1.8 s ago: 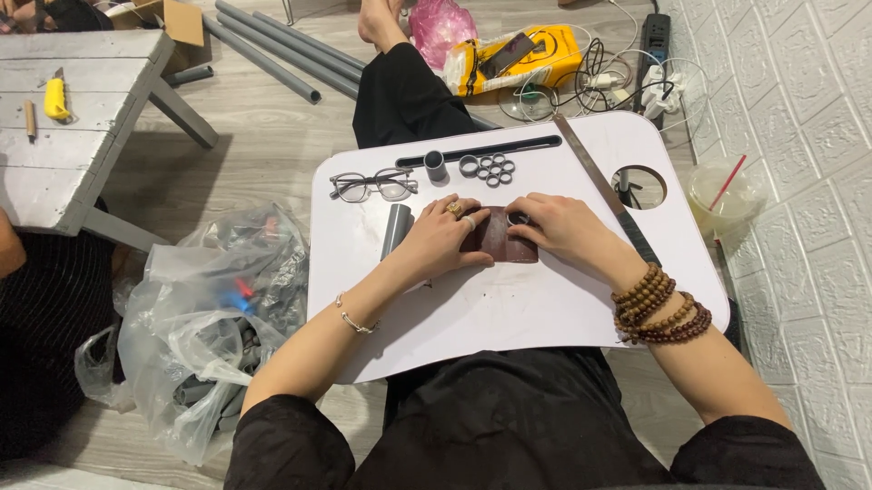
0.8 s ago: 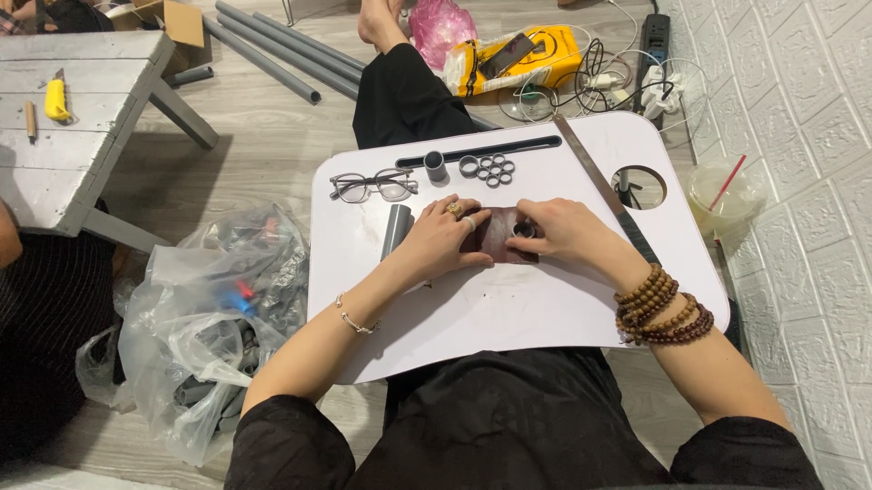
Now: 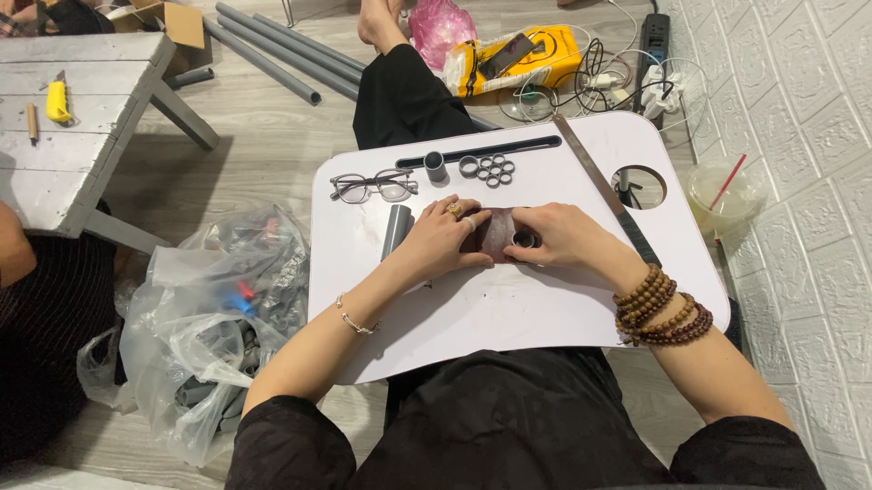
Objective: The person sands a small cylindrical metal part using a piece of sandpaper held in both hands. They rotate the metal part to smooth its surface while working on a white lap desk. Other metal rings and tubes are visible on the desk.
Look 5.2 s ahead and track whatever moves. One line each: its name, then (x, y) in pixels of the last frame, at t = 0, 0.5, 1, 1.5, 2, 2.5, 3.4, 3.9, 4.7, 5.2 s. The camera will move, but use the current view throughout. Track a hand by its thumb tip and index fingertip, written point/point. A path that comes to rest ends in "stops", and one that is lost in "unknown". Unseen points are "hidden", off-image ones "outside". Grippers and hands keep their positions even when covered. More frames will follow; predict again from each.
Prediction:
short gray pipe ring: (525, 238) (522, 219) (524, 231) (525, 221) (523, 221) (519, 223) (517, 225) (519, 233) (516, 223) (519, 231)
right hand: (508, 250)/(524, 232) (510, 231)/(521, 215) (511, 244)/(519, 224) (513, 232)/(521, 216) (511, 234)/(519, 215) (508, 234)/(519, 216) (515, 241)/(514, 212) (516, 246)/(515, 221) (512, 232)/(514, 214) (514, 241)/(517, 221)

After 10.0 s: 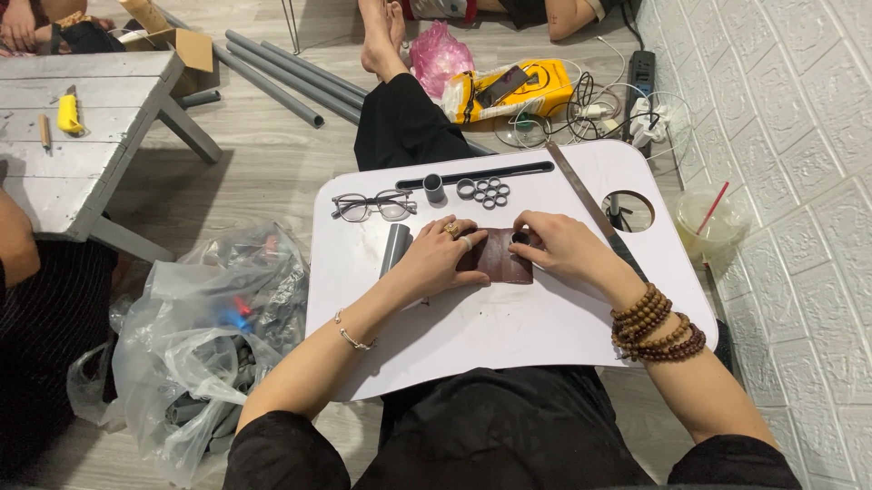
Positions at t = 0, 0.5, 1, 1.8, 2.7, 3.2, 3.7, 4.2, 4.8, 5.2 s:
short gray pipe ring: (520, 238) (523, 230) (517, 239) (517, 236) (514, 242) (493, 255) (510, 243) (500, 248) stops
right hand: (516, 249)/(519, 232) (518, 239)/(518, 221) (512, 248)/(511, 229) (513, 245)/(514, 225) (508, 253)/(508, 232) (490, 267)/(490, 246) (504, 255)/(507, 230) (497, 261)/(495, 240) (503, 263)/(502, 243) (502, 265)/(501, 245)

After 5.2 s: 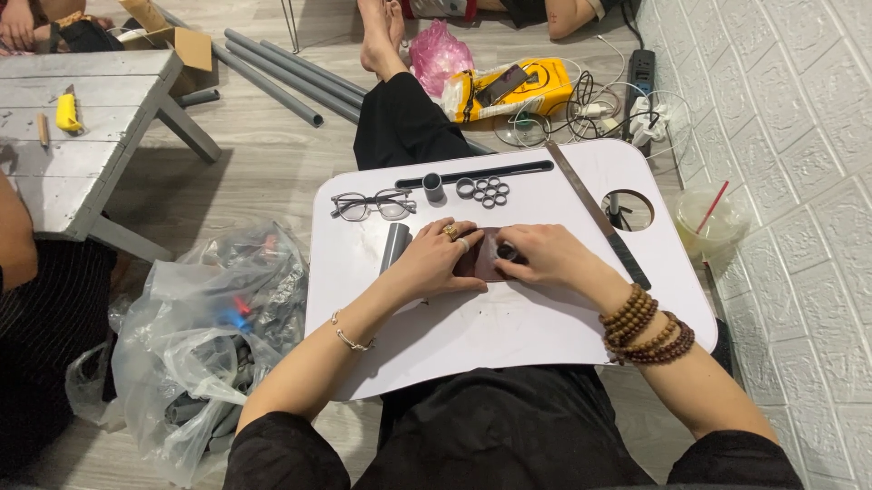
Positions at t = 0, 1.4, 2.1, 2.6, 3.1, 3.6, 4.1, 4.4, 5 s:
short gray pipe ring: (505, 252) (524, 240) (510, 247) (491, 256) (486, 256) (469, 244) (484, 254) stops
left hand: (485, 291)/(482, 231) (489, 293)/(482, 232) (491, 297)/(484, 231) (489, 278)/(490, 232) (489, 274)/(489, 239) (468, 259)/(465, 250) (486, 268)/(485, 262) (472, 260)/(471, 253) (474, 264)/(472, 257)
right hand: (502, 264)/(502, 244) (520, 252)/(524, 232) (507, 262)/(505, 236) (496, 271)/(492, 241) (499, 268)/(492, 244) (496, 278)/(498, 228) (498, 291)/(493, 223) stops

